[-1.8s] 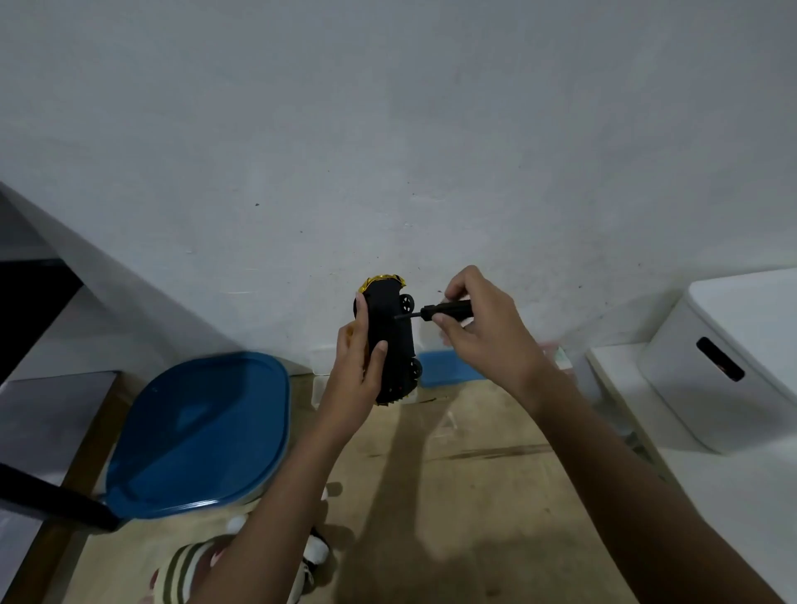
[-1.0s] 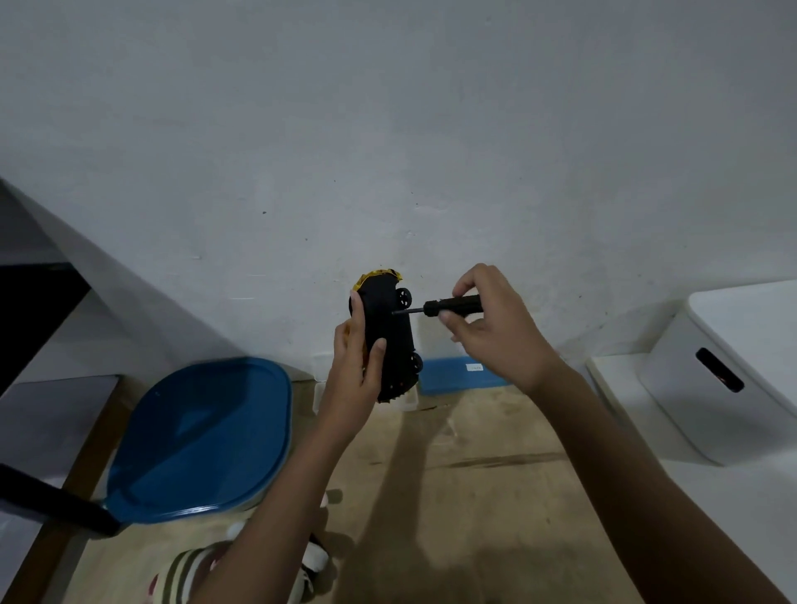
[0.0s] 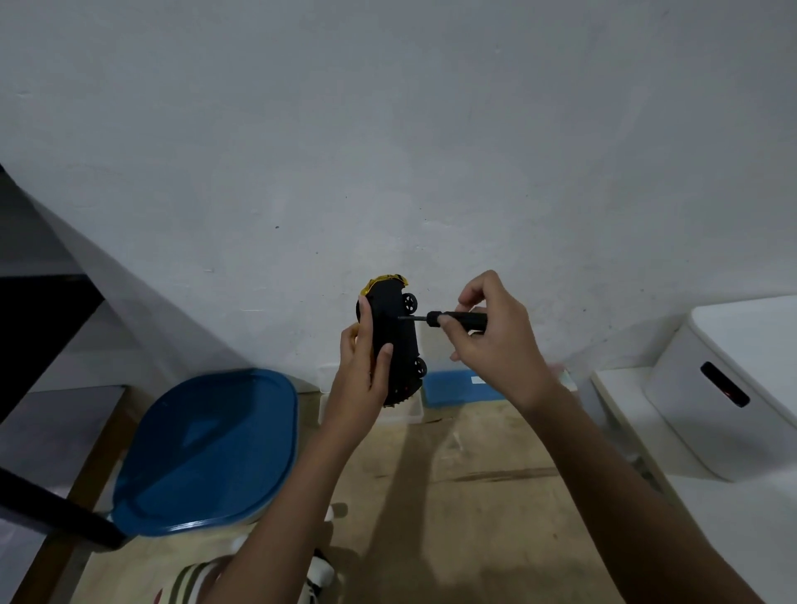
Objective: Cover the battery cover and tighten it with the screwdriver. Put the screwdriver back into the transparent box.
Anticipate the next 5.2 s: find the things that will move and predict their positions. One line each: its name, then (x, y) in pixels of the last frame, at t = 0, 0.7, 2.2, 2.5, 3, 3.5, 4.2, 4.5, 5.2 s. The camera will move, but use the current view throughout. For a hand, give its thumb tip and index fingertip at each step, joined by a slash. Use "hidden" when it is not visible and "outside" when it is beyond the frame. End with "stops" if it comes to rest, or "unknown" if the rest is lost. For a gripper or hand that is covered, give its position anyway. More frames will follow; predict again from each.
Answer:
yellow toy car: (392, 340) (385, 335) (391, 346) (387, 358) (384, 392) (430, 452) (510, 440) (528, 452) (526, 466)
black screwdriver: (447, 320) (439, 312) (449, 323) (444, 338) (444, 382) (516, 422) (590, 447) (596, 448) (563, 422)
left hand: (388, 337)/(355, 294) (382, 332)/(350, 289) (384, 341)/(351, 296) (388, 352)/(363, 305) (389, 390)/(368, 342) (426, 440)/(409, 392) (517, 448)/(481, 414) (536, 455)/(503, 416) (526, 477)/(494, 428)
right hand: (444, 311)/(463, 301) (437, 308)/(447, 299) (445, 324)/(451, 310) (440, 340)/(442, 336) (452, 367)/(449, 384) (516, 426)/(519, 421) (592, 452)/(591, 445) (597, 452)/(596, 445) (563, 428)/(564, 421)

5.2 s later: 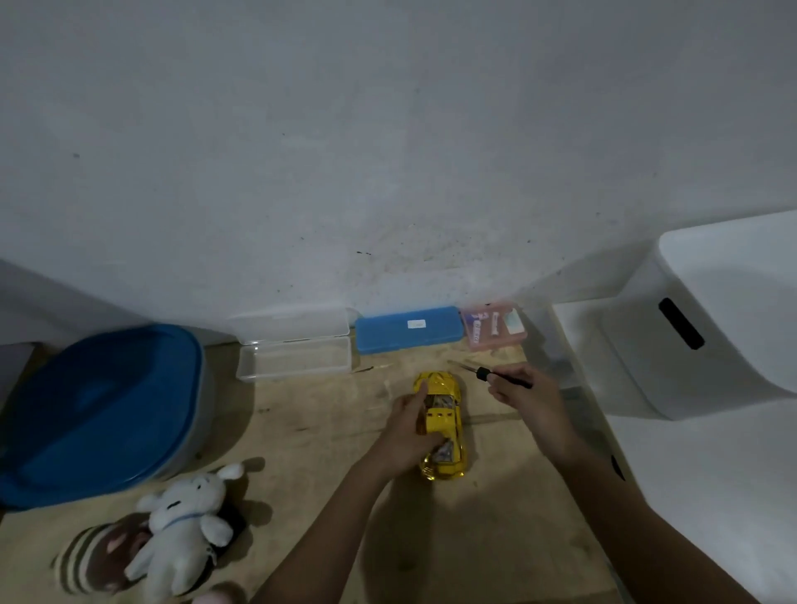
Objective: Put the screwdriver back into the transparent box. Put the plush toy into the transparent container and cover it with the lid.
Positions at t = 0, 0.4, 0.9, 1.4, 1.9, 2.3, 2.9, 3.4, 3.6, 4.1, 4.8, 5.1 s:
yellow toy car: (441, 423) (467, 409) stops
black screwdriver: (489, 375) (350, 348) (304, 364) (305, 363) hidden hidden hidden hidden hidden hidden hidden hidden
slim transparent hinged box: (294, 347) (294, 347) (280, 339) (281, 347) (288, 340) (294, 339) (288, 342) (295, 348) stops
blue container lid: (102, 413) (102, 413) (102, 413) (102, 413) (102, 413) (102, 413) (102, 413) (102, 413) (102, 413) (125, 403) (106, 404) (94, 386)
left hand: (447, 431)/(422, 378) (280, 378)/(242, 347) (279, 363)/(248, 341) (283, 367)/(250, 350) (269, 354)/(251, 348) (271, 354)/(251, 347) (265, 353)/(249, 346) (72, 434)/(55, 398) (3, 515)/outside (78, 500)/(59, 465) (77, 496)/(67, 474) (85, 499)/(54, 447)
right hand: (490, 380)/(492, 372) (352, 352)/(349, 344) (318, 356)/(311, 350) (325, 360)/(312, 343) (314, 356)/(306, 337) (323, 366)/(311, 349) (306, 359)/(299, 346) (208, 397)/(194, 382) (98, 429)/(95, 415) outside/(25, 466) outside outside

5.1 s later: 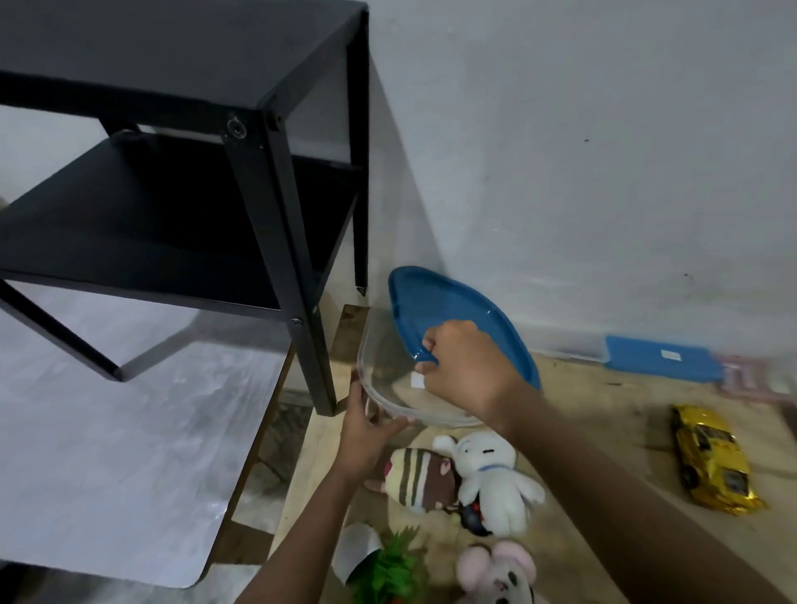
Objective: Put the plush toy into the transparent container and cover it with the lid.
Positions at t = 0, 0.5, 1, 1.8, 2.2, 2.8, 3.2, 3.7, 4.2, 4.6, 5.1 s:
blue container lid: (461, 326) (619, 435) (613, 453) stops
brown striped plush toy: (418, 479) (418, 479) (418, 479) (428, 479) (426, 481) (430, 477) (434, 476) (436, 478) (440, 478) (447, 470) (446, 447)
white dog plush toy: (493, 478) (493, 478) (493, 478) (497, 457) (501, 453) (496, 456) (504, 462) (498, 457) (495, 454) (536, 468) (590, 449)
pink flower plush toy: (498, 578) (498, 578) (498, 578) (498, 578) (498, 578) (498, 578) (498, 578) (507, 569) (509, 539) (558, 571) (618, 575)
left hand: (411, 421)/(376, 368) (421, 423)/(370, 364) (395, 439)/(362, 404) (428, 483)/(430, 448) (427, 485)/(430, 449) (431, 480)/(431, 442) (438, 482)/(431, 443) (441, 484)/(435, 447) (444, 488)/(437, 447) (463, 490)/(446, 438) (467, 484)/(444, 422)
right hand: (425, 360)/(438, 366) (587, 481)/(589, 472) (547, 541)/(559, 496) (464, 502)/(513, 461) (493, 484)/(521, 454) (509, 494)/(520, 462) (492, 515)/(535, 473) (485, 574)/(511, 444) (494, 524)/(512, 446) (534, 540)/(558, 458) (578, 527)/(621, 439)

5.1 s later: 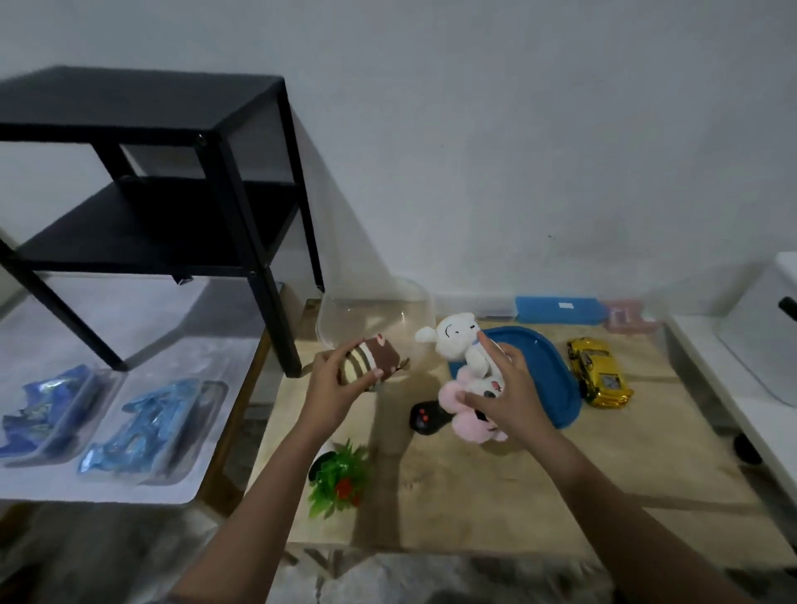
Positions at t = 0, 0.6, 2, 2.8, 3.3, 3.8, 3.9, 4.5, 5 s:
brown striped plush toy: (370, 361) (350, 296) (347, 318) stops
white dog plush toy: (464, 345) (397, 293) (388, 314) stops
pink flower plush toy: (472, 406) (397, 331) (400, 349) stops
small potted artificial plant: (337, 476) (337, 476) (337, 476) (343, 478) (352, 367) (370, 329) (371, 336) (366, 346) (366, 343)
black remote control: (428, 417) (428, 417) (428, 417) (422, 412) (446, 346) (420, 298) (410, 299) (400, 301) (392, 299)
left hand: (379, 375)/(364, 339) (357, 300)/(348, 280) (334, 358)/(338, 338) (324, 468)/(324, 449) (339, 366)/(334, 357) (367, 334)/(360, 319) (366, 344)/(363, 326) (348, 347)/(356, 340) (350, 347)/(355, 338)
right hand: (457, 394)/(479, 332) (385, 317)/(403, 279) (423, 346)/(416, 340) (415, 419)/(413, 388) (428, 336)/(446, 330) (410, 302)/(427, 283) (403, 304)/(414, 289) (411, 322)/(402, 299) (407, 313)/(394, 294)

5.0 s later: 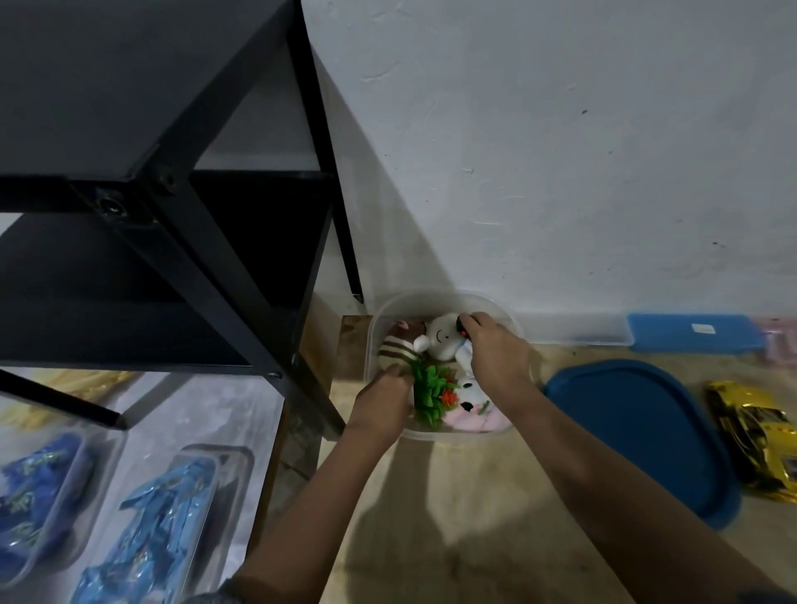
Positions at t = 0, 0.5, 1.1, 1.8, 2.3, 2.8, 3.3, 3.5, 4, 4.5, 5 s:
blue container lid: (643, 441) (643, 441) (643, 441) (643, 441) (643, 441) (643, 441) (620, 451) (624, 452) (547, 392) (446, 371) (446, 364)
black remote control: (463, 326) (469, 324) (474, 326) (471, 324) (477, 322) (508, 344) (508, 344) (508, 344) hidden hidden hidden
left hand: (409, 398)/(414, 381) (425, 305)/(422, 282) (432, 324)/(429, 317) (427, 325)/(417, 307) (427, 324)/(419, 303) (598, 441)/(574, 407) (567, 471)/(541, 433) (562, 469)/(538, 430) (473, 409)/(453, 367) (375, 379)/(363, 349) (379, 362)/(370, 335)
right hand: (487, 350)/(466, 320) (494, 347)/(471, 310) (494, 351)/(475, 312) (464, 327)/(484, 303) (466, 333)/(481, 304) (675, 415)/(684, 385) (695, 459)/(702, 411) (698, 464)/(707, 417) (643, 402)/(642, 359) (520, 389)/(527, 350) (521, 360)/(519, 332)

